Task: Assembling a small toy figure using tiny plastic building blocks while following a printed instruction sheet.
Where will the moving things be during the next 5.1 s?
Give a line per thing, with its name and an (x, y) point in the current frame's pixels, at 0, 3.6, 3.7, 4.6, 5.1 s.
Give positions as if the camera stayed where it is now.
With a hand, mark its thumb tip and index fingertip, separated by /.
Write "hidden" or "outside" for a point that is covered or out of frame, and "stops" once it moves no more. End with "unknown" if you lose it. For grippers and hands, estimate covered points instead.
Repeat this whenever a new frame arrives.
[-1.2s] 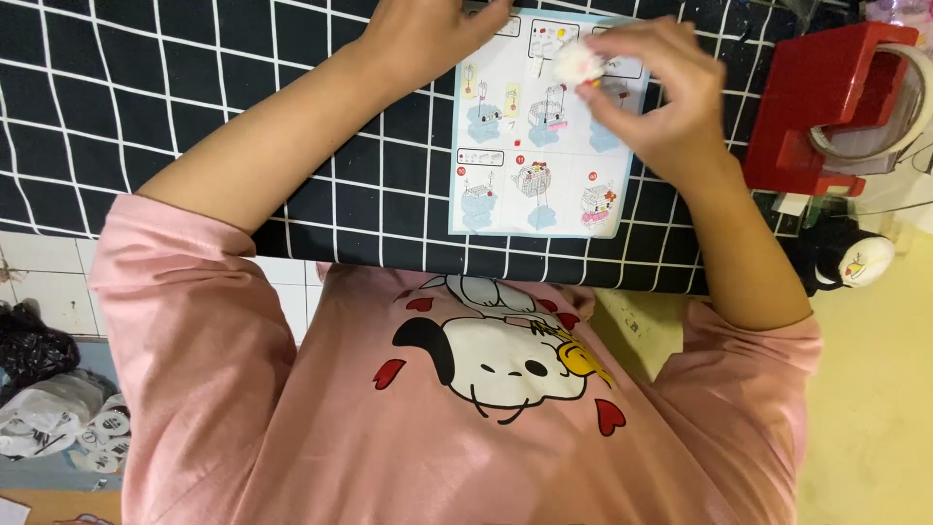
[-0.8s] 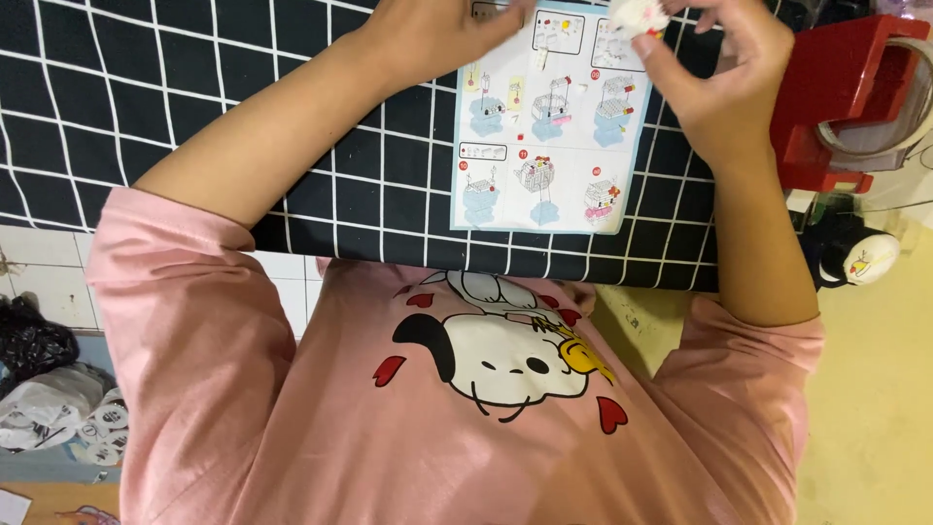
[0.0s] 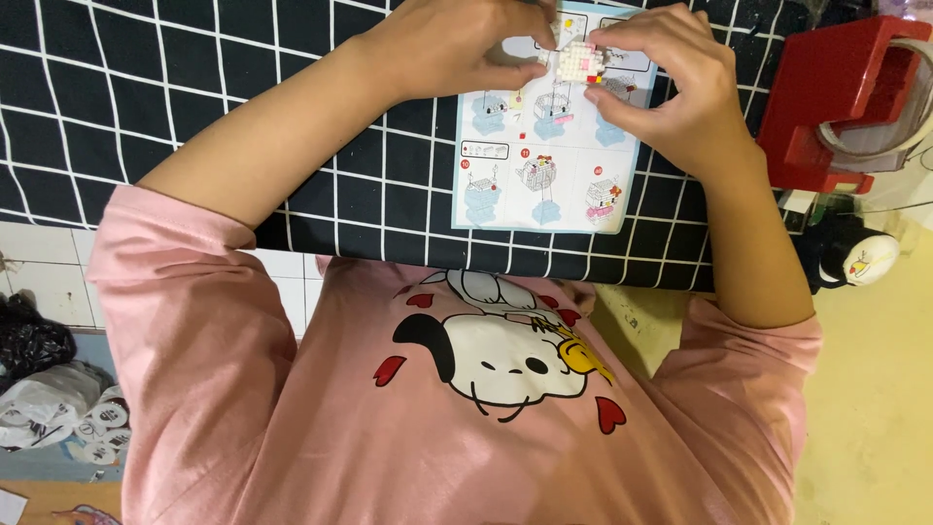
left hand: (541, 70)/(545, 41) (549, 60)/(561, 47) (562, 74)/(577, 57) stops

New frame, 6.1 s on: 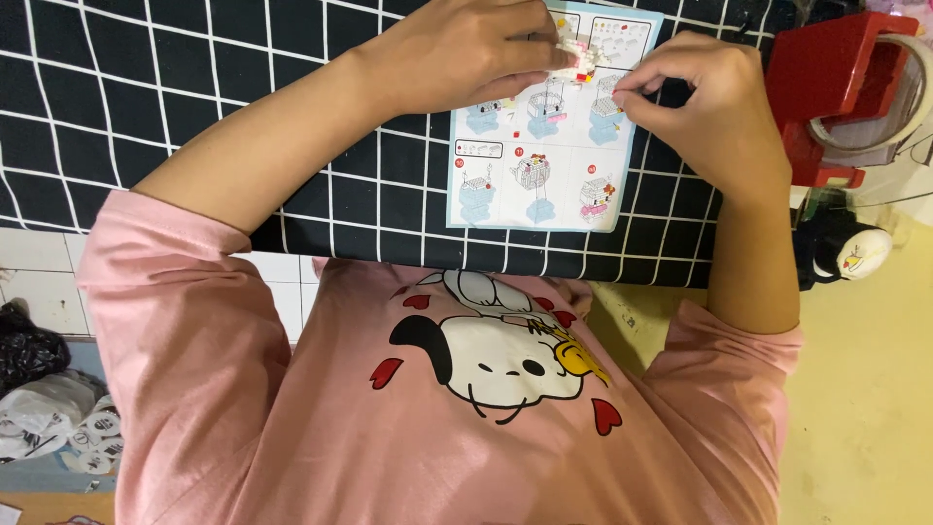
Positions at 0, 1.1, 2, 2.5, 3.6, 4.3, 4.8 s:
left hand: (542, 73)/(566, 56) (556, 65)/(555, 60) (557, 70)/(548, 64) (550, 70)/(559, 59) (558, 81)/(563, 51) (500, 141)/(517, 50) (503, 132)/(518, 43)
right hand: (619, 92)/(616, 89) (594, 68)/(601, 72) (608, 74)/(599, 97) (591, 77)/(592, 70) (614, 50)/(597, 66) unknown

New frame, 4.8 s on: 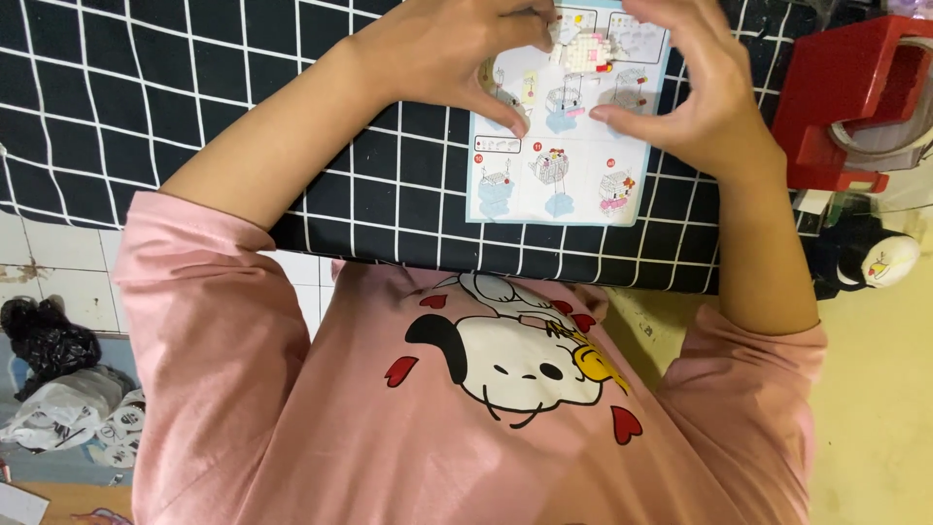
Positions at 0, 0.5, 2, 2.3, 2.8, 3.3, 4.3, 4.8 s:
left hand: (522, 134)/(538, 46) (493, 102)/(482, 32) (490, 95)/(496, 28) (494, 131)/(495, 91) (512, 275)/(525, 233) (511, 252)/(555, 230) stops
right hand: (596, 101)/(631, 6) (585, 79)/(604, 15) (632, 44)/(623, 33) (634, 49)/(626, 30) (629, 51)/(632, 32) (625, 53)/(626, 42) (634, 51)/(622, 52) (627, 55)/(627, 55)

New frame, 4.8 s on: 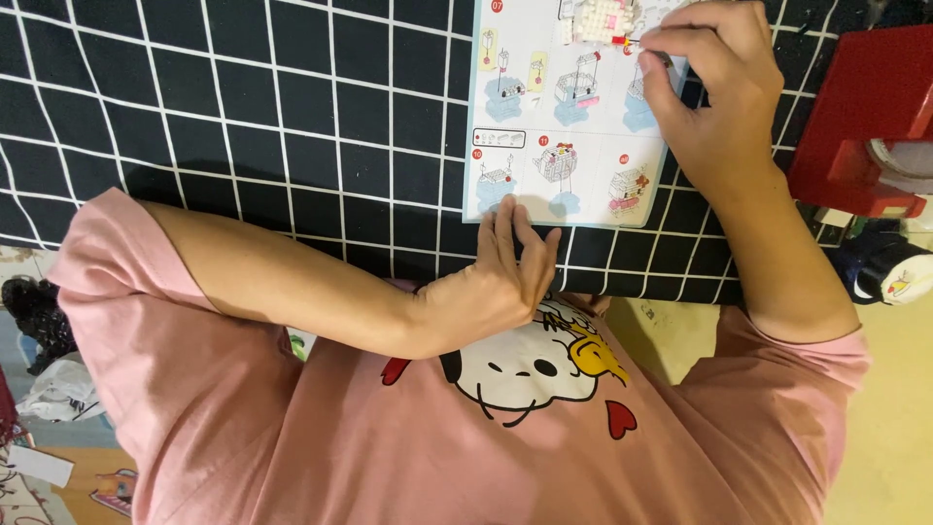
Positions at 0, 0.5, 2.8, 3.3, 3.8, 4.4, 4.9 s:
white block toy figure: (601, 20) (601, 20) hidden outside (594, 18) stops

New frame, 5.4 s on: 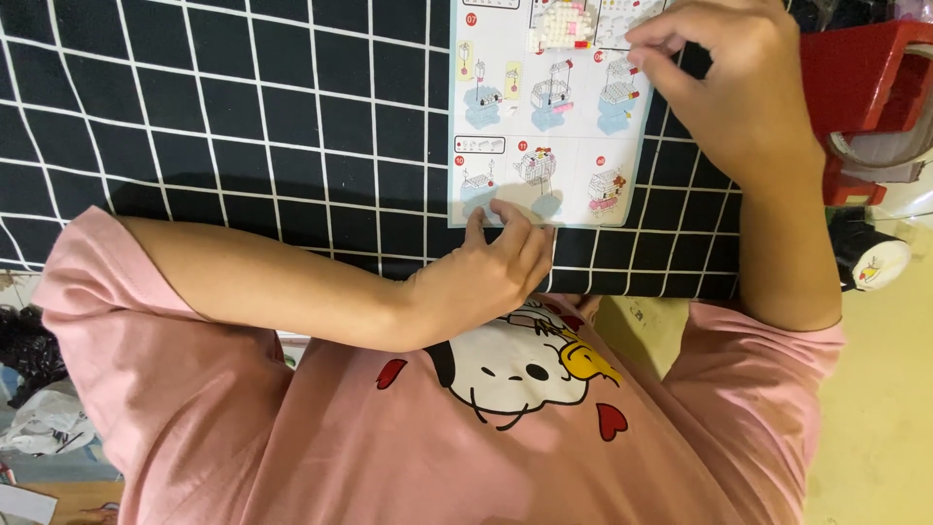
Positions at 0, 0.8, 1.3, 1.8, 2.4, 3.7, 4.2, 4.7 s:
white block toy figure: (563, 25) (563, 25) (611, 18) (664, 11) (561, 63) stops
left hand: (507, 243)/(544, 222) (508, 247)/(545, 223) (500, 244)/(544, 225) (501, 245)/(556, 223) (493, 242)/(546, 219) (553, 71)/(554, 35) (566, 80)/(566, 67) (534, 64)/(531, 64)
right hand: (631, 48)/(634, 45) (531, 132)/(535, 133) unknown

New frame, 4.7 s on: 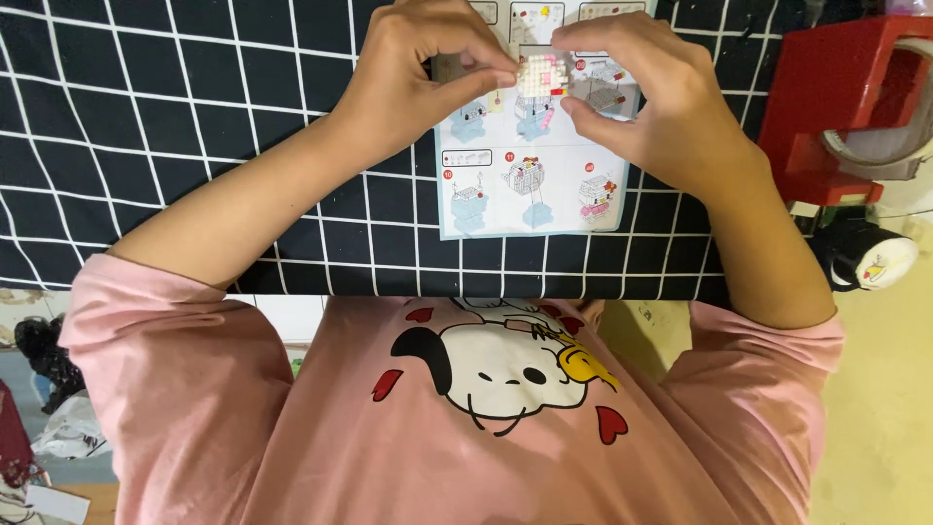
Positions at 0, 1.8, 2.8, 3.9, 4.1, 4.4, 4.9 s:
white block toy figure: (542, 74) (542, 74) (633, 21) (557, 80) stops

